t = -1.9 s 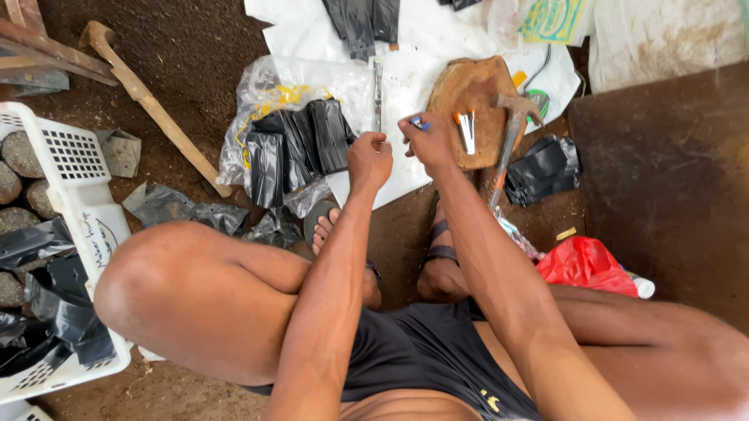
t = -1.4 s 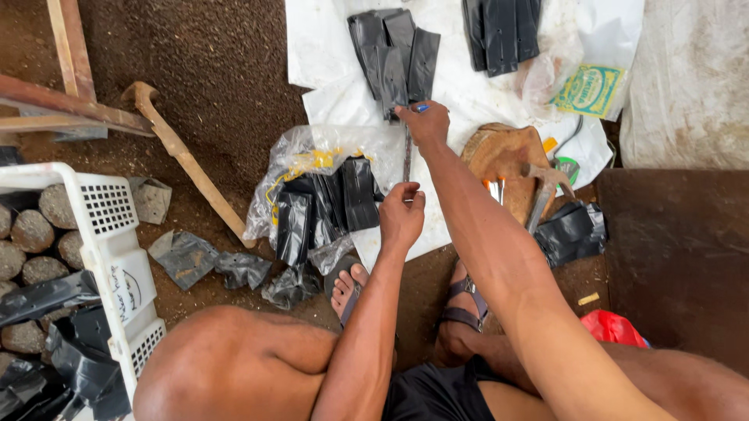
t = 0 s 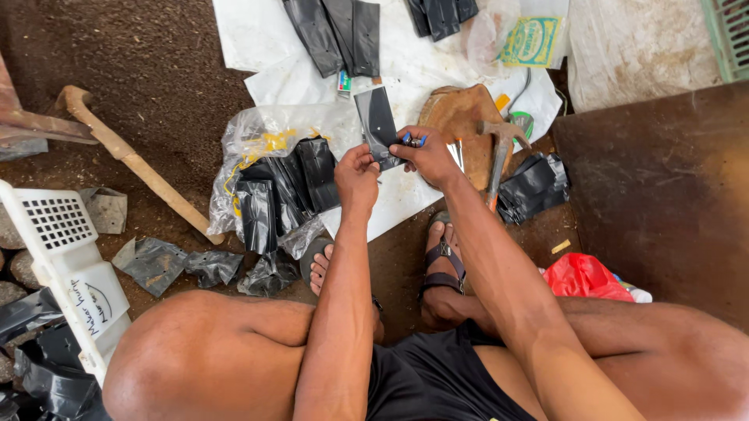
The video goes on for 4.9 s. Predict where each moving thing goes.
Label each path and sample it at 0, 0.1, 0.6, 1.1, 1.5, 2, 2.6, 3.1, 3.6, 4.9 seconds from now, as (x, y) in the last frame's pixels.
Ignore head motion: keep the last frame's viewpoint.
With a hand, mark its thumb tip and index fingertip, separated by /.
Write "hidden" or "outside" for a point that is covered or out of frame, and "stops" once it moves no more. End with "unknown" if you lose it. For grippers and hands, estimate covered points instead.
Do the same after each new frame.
small blue stapler: (413, 140) (414, 142) (462, 156) (470, 130) (476, 110) (372, 69) (458, 102) (472, 202) (492, 210) (493, 255)
small black polybag: (378, 126) (380, 126) (434, 130) (547, 156) (533, 181) stops
small black polybag: (366, 39) (366, 39) (366, 39) (366, 39) (366, 39) (364, 24) (412, 69) (412, 161) (438, 194) (429, 199)
left hand: (377, 163)/(369, 145) (380, 164)/(370, 146) (391, 167)/(389, 154) (387, 166)/(383, 155) (385, 159)/(381, 151) (379, 150)/(376, 142) (380, 131)/(386, 132) (396, 145)/(419, 147) (441, 186)/(470, 168) (384, 171)/(445, 151)
right hand: (390, 150)/(393, 145) (393, 149)/(398, 144) (437, 157)/(442, 155) (534, 166)/(539, 167) (460, 105)/(463, 103) (370, 71)/(372, 52) (438, 98)/(439, 95) (452, 199)/(444, 188) (459, 210)/(462, 204) (461, 249)/(467, 227)

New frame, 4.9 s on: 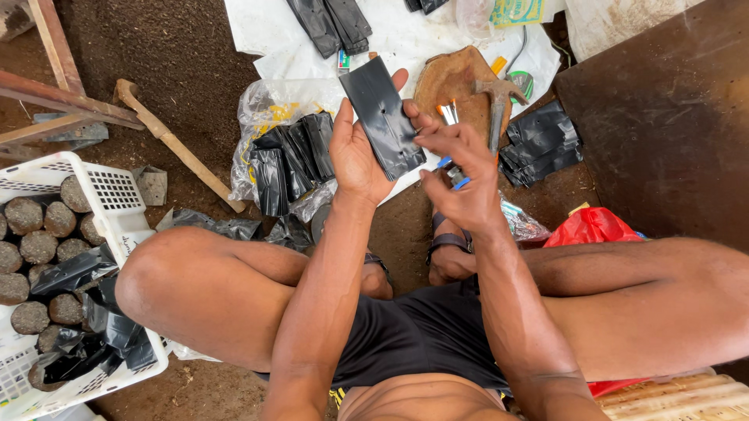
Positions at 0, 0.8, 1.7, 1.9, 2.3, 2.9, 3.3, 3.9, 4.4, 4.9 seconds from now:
small blue stapler: (454, 174) (470, 163) (481, 158) (480, 156) (474, 156) (460, 196) (448, 199) (476, 172) (458, 184) (459, 181)
small black polybag: (383, 118) (411, 100) (405, 122) (408, 118) (401, 120) (405, 157) (404, 142) (425, 142) (436, 130) (427, 140)
left hand: (343, 99)/(402, 76) (374, 110)/(394, 80) (413, 131)/(416, 103) (411, 137)/(412, 101) (406, 127)/(408, 102) (397, 133)/(407, 122) (397, 136)/(408, 123) (408, 184)/(429, 128) (414, 159)/(434, 129) (415, 169)/(431, 130)
right hand: (424, 173)/(422, 144) (430, 154)/(434, 149) (441, 149)/(447, 146) (435, 153)/(446, 149) (432, 155)/(444, 152) (438, 185)/(418, 166) (422, 188)/(417, 175) (430, 186)/(444, 179) (421, 179)/(431, 160) (430, 163)/(437, 159)

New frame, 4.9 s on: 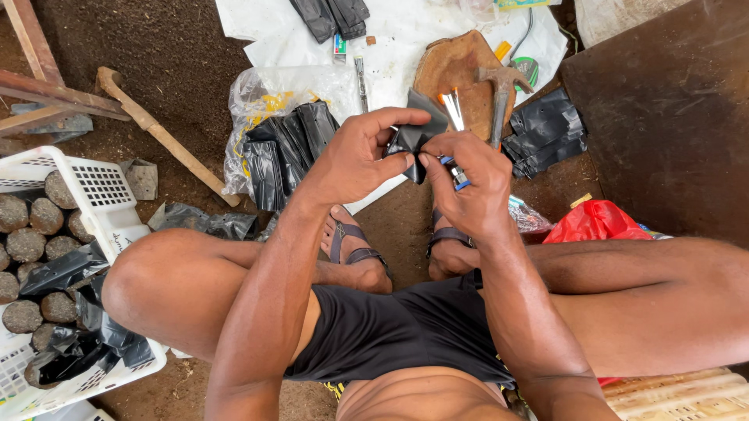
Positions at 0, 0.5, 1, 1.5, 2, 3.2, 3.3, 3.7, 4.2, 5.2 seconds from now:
small blue stapler: (455, 173) (462, 165) (465, 167) (462, 177) (478, 182) (465, 160) (463, 163) (448, 168) (453, 171) (446, 185)
small black polybag: (420, 132) (414, 146) (420, 143) (421, 146) (427, 137) (417, 143) (420, 139) (414, 130) (415, 139) (412, 131)
left hand: (410, 161)/(426, 120) (406, 169)/(432, 131) (411, 172)/(435, 129) (411, 172)/(435, 128) (407, 157)/(427, 122) (401, 172)/(428, 128) (400, 171)/(426, 126) (401, 166)/(420, 117) (403, 178)/(429, 125) (391, 175)/(417, 118)
right hand: (425, 155)/(432, 150) (427, 160)/(434, 157) (423, 164)/(433, 155) (425, 161)/(436, 157) (445, 151)/(438, 150) (431, 164)/(437, 160) (429, 159)/(431, 156) (406, 177)/(419, 156) (413, 169)/(431, 162) (413, 175)/(414, 150)

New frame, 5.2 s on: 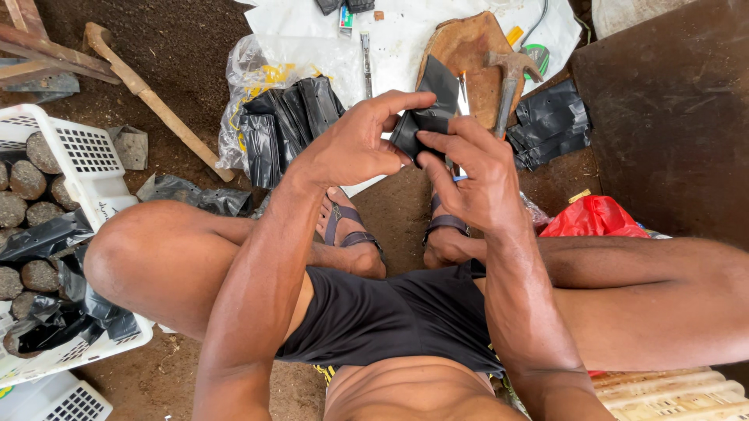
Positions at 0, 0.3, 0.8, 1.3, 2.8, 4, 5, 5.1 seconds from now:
small blue stapler: (459, 172) (457, 170) (469, 149) (478, 144) (479, 137) stops
small black polybag: (426, 113) (425, 115) (444, 118) (433, 129) (436, 126) (441, 120) stops
left hand: (400, 159)/(432, 100) (409, 148)/(432, 95) (436, 145)/(428, 89) (423, 127)/(433, 127) (426, 134)/(429, 119) (428, 132)/(425, 107) (433, 136)/(432, 118) (431, 135)/(431, 117)
right hand: (424, 160)/(428, 134) (418, 168)/(426, 135) (429, 145)/(439, 141) (433, 143)/(446, 142) (444, 130)/(456, 134) (436, 138)/(451, 130) (443, 131)/(452, 133) (444, 128)/(454, 131)

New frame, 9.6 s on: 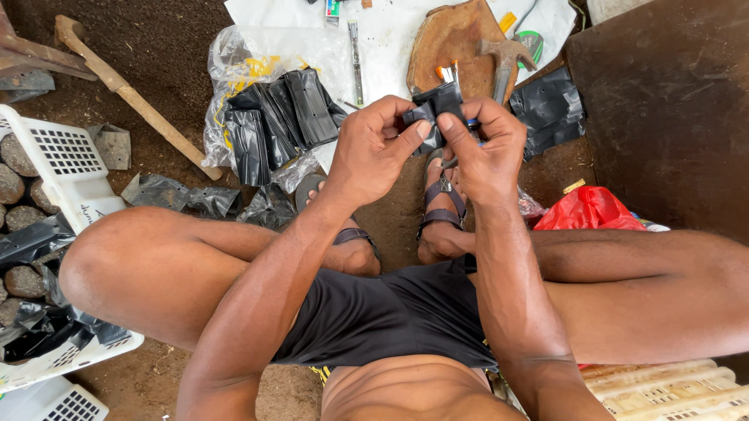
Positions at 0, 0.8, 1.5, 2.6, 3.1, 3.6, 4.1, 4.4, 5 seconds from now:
right hand: (443, 117)/(449, 122) (442, 126)/(447, 126) (442, 127)/(449, 115) (441, 120)/(445, 122) (440, 116)/(450, 120) (449, 121)/(465, 89) (435, 125)/(443, 125) (443, 115)/(442, 118) (438, 118)/(452, 123)

